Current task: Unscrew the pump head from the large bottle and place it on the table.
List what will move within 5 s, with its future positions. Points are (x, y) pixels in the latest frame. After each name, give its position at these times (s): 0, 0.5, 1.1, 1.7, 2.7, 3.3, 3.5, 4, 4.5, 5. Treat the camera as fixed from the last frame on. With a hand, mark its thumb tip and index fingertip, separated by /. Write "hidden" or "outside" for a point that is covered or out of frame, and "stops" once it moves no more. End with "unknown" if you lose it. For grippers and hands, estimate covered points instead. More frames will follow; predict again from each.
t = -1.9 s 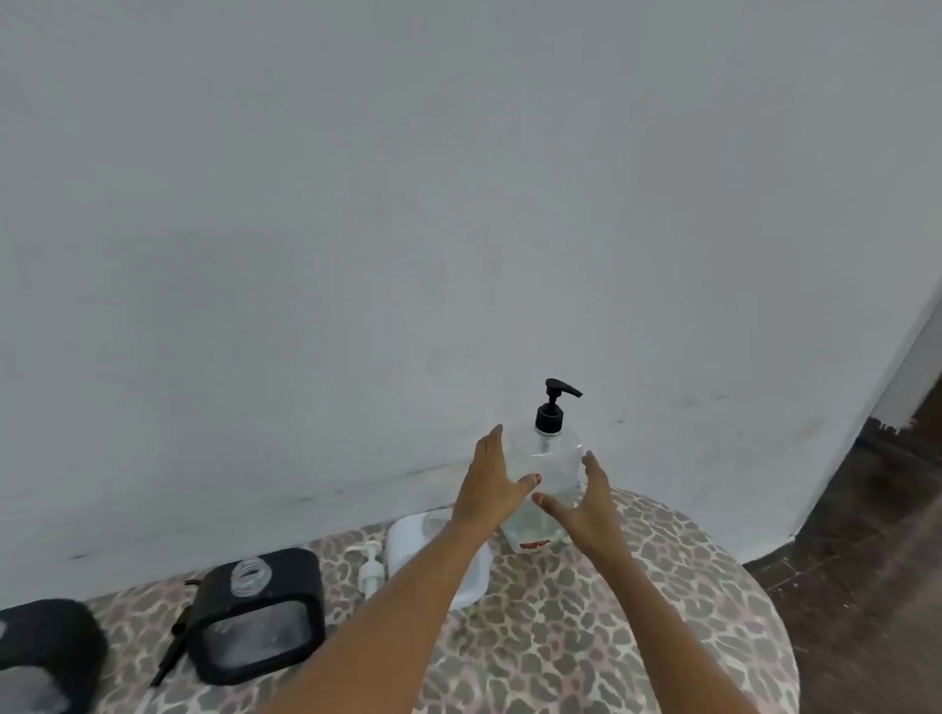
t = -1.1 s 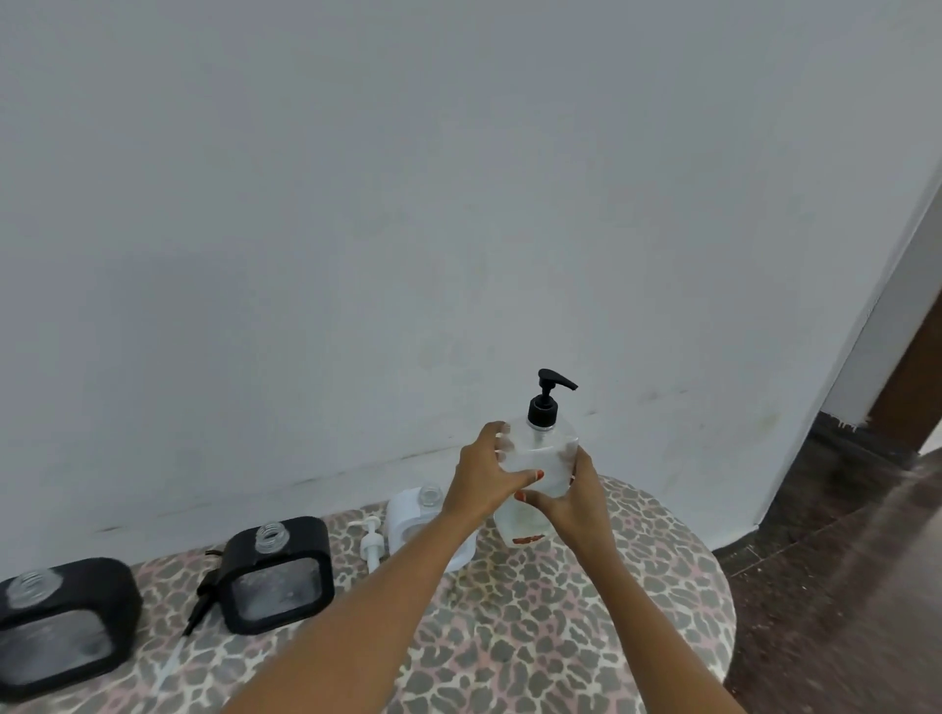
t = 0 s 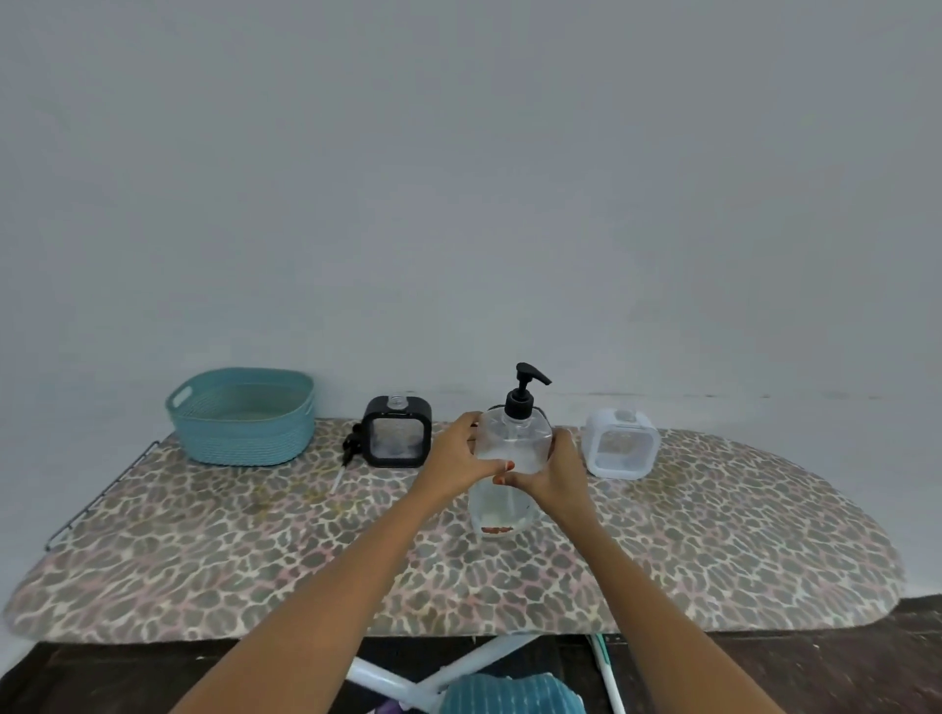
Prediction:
large clear plastic bottle: (509, 471) (488, 483) stops
black pump head with long tube: (520, 400) (498, 418) (498, 409) stops
left hand: (512, 465)/(492, 420) (492, 479)/(471, 428) (502, 449)/(486, 411) (500, 454)/(487, 413) (507, 453)/(487, 411) stops
right hand: (493, 477)/(536, 438) (474, 493)/(516, 455) (479, 419)/(497, 403) (479, 413)/(500, 405) (481, 415)/(494, 414) (485, 425)/(499, 386) (474, 420)/(504, 389) stops

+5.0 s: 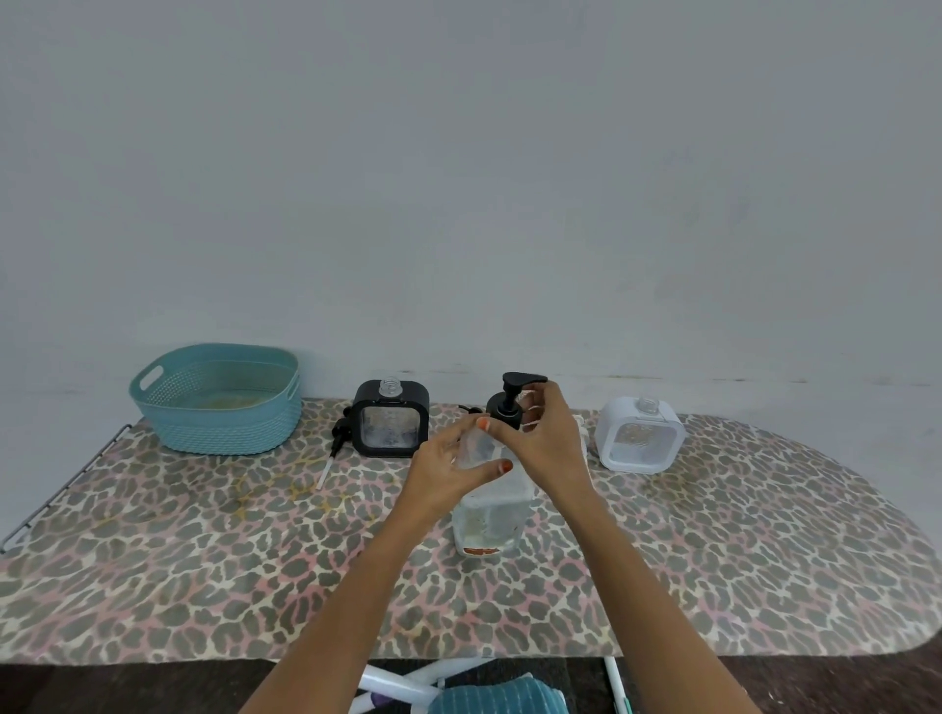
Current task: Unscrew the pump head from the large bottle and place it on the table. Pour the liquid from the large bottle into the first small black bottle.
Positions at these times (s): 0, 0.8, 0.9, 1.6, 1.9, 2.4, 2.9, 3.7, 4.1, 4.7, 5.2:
black pump head with long tube: (508, 411) (507, 408) (506, 409) (522, 363) (548, 334) (633, 280) (772, 351) (708, 558) stops
left hand: (517, 462)/(491, 415) (517, 466)/(494, 412) (517, 463)/(493, 412) (514, 467)/(494, 415) (516, 465)/(494, 415) (519, 469)/(496, 416) (506, 463)/(490, 412) (507, 462)/(492, 415) (513, 465)/(497, 416) (464, 434)/(450, 407) (389, 418)/(350, 374)
right hand: (480, 417)/(512, 385) (493, 417)/(517, 375) (484, 417)/(519, 384) (508, 373)/(525, 346) (534, 341)/(552, 313) (619, 277)/(635, 258) (763, 337)/(758, 340) (696, 533)/(705, 572) (574, 491)/(593, 456) (488, 504)/(499, 446) (485, 513)/(494, 456)

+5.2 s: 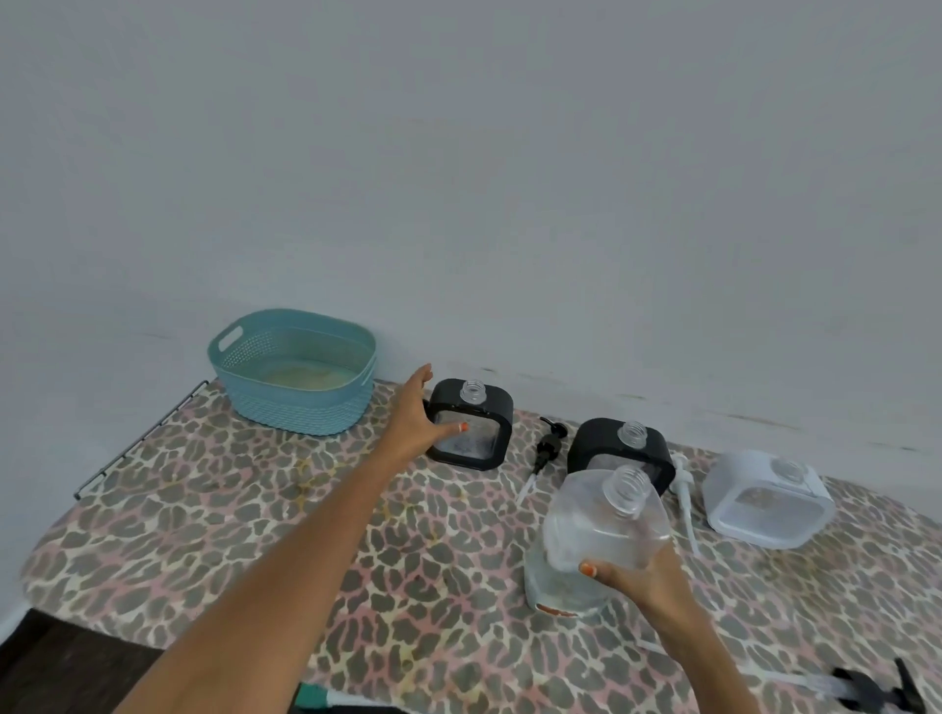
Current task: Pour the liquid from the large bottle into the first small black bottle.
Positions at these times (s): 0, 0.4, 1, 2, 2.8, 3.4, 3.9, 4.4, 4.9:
large clear plastic bottle: (593, 542) (591, 532) (593, 541) (691, 484) (681, 480) (681, 467) (697, 456) (703, 452) (709, 457)
small black square bottle: (469, 424) (470, 423) (455, 468) (532, 595) stops
left hand: (468, 425)/(430, 367) (469, 433)/(447, 390) (450, 462)/(435, 413) (528, 580)/(519, 499) (528, 576)/(520, 495) (528, 573)/(519, 494) (531, 579)/(521, 500) (535, 585)/(525, 497) (525, 576)/(519, 501)
right hand: (583, 588)/(592, 505) (577, 584)/(586, 511) (562, 570)/(595, 503) (651, 511)/(675, 426) (656, 495)/(661, 427) (658, 479)/(661, 416) (677, 475)/(665, 411) (675, 466)/(674, 406) (682, 464)/(676, 403)

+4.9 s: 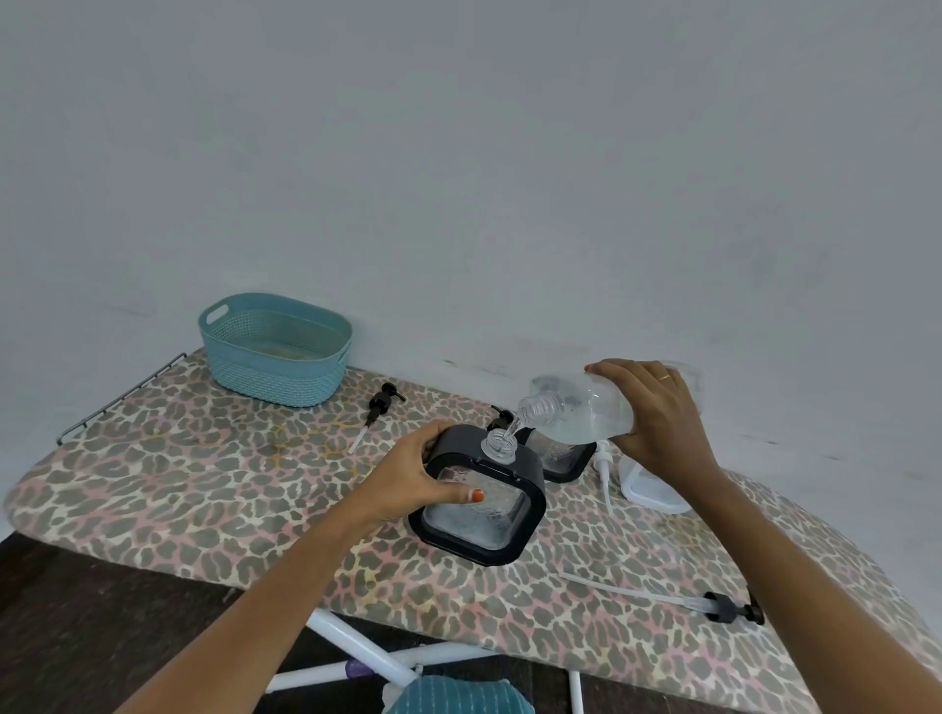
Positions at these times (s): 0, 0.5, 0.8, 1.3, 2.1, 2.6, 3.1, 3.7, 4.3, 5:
large clear plastic bottle: (612, 405) (616, 403) (617, 404) (618, 404) (621, 404) (622, 403) (625, 403) (625, 403) (615, 411) (589, 433)
left hand: (476, 495)/(474, 437) (486, 499)/(478, 437) (483, 498)/(479, 439) (486, 499)/(481, 442) (485, 500)/(478, 442) (488, 501)/(480, 444) (490, 503)/(484, 446) (492, 506)/(483, 447) (500, 508)/(485, 448) (488, 503)/(480, 447)
right hand: (595, 411)/(592, 366) (594, 414)/(596, 365) (595, 412)/(596, 365) (597, 412)/(598, 365) (599, 417)/(599, 367) (602, 414)/(602, 365) (604, 415)/(603, 366) (603, 415)/(603, 366) (601, 421)/(598, 372) (566, 452)/(582, 398)

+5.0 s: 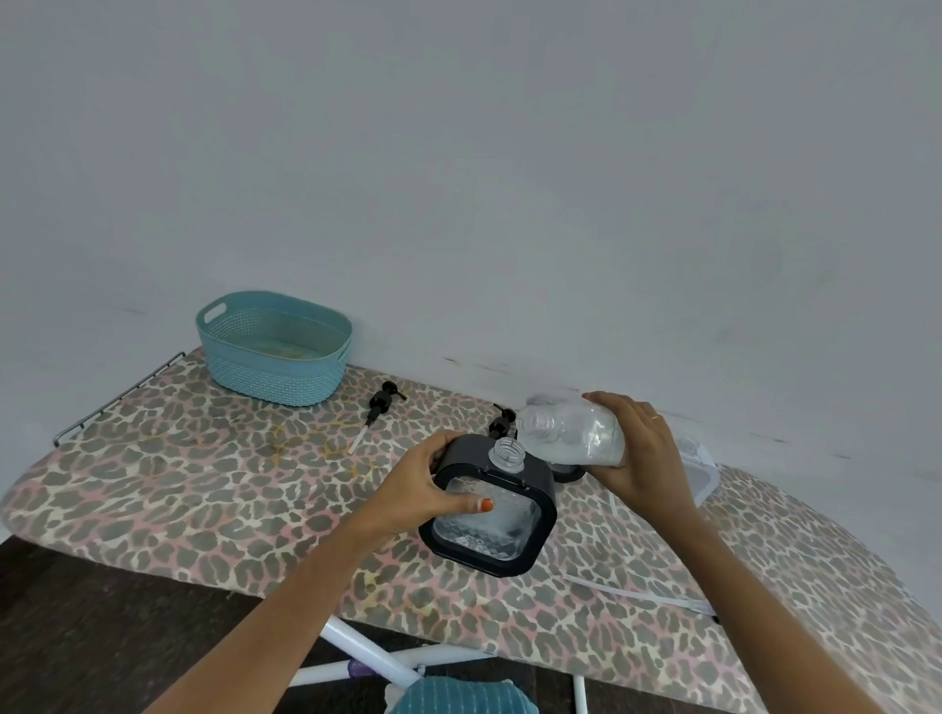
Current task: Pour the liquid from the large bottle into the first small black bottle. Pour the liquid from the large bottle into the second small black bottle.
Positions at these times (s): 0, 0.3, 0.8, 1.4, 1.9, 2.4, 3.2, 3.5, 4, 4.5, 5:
large clear plastic bottle: (592, 434) (579, 433) (551, 450) (543, 458) (545, 467) (594, 489) (655, 505) (658, 506) (655, 512) (636, 446) (620, 437)
small black square bottle: (489, 505) (470, 485) (441, 429) (426, 407) stops
small black square bottle: (565, 470) (565, 470) (565, 470) (565, 470) (565, 470) (565, 470) (585, 418) (588, 416) (577, 419) (521, 478) (505, 504)
left hand: (489, 506)/(480, 448) (464, 489)/(458, 437) (435, 437)/(431, 392) (420, 417)/(417, 375) (422, 418)/(412, 363) (471, 378)/(463, 330) (553, 448)/(540, 405) (553, 444)/(540, 410) (529, 441)/(523, 401) (489, 474)/(498, 419) (485, 495)/(496, 438)
right hand: (569, 453)/(585, 398) (551, 459)/(591, 403) (533, 476)/(567, 426) (522, 487)/(550, 433) (523, 497)/(555, 441) (568, 514)/(607, 462) (622, 522)/(669, 477) (626, 526)/(673, 480) (623, 531)/(668, 478) (605, 477)/(651, 421) (592, 450)/(613, 399)

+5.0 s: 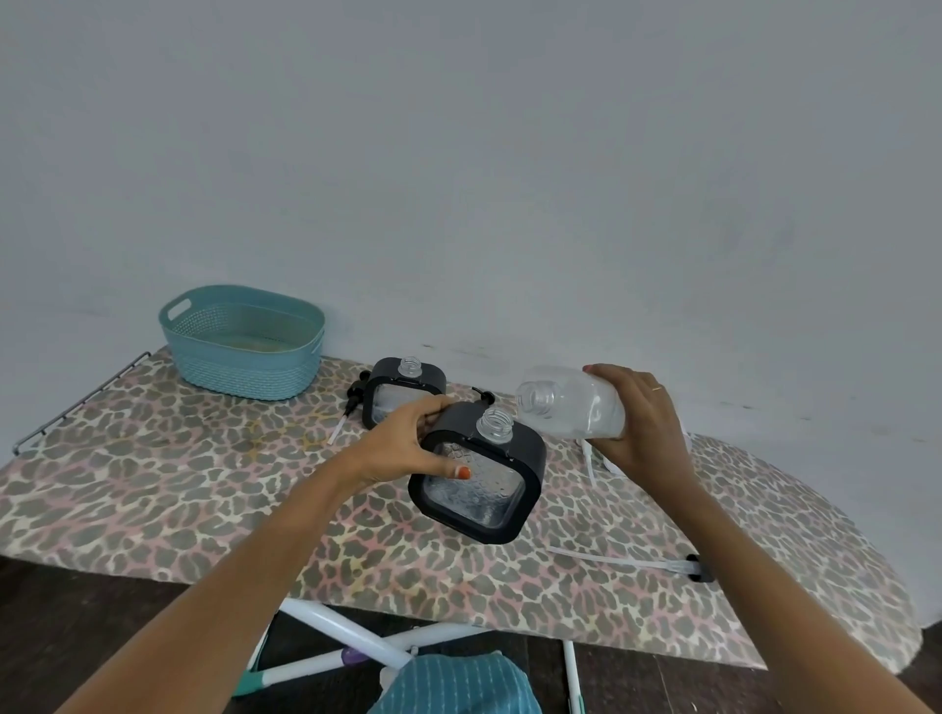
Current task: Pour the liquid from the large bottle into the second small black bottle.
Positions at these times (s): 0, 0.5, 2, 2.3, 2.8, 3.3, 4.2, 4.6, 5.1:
large clear plastic bottle: (593, 406) (596, 400) (610, 396) (612, 397) (621, 394) stops
small black square bottle: (478, 473) (482, 478) (486, 483) (487, 483) (490, 486) (491, 488) stops
left hand: (466, 472)/(474, 417) (470, 479)/(480, 425) (475, 485)/(483, 430) (480, 485)/(481, 430) (477, 486)/(486, 431) (491, 491)/(494, 429) (480, 489)/(489, 434) stops
right hand: (567, 421)/(585, 370) (574, 408)/(581, 362) (594, 413)/(586, 361) (600, 412)/(589, 361) (615, 411)/(596, 359) (620, 410)/(603, 357) stops

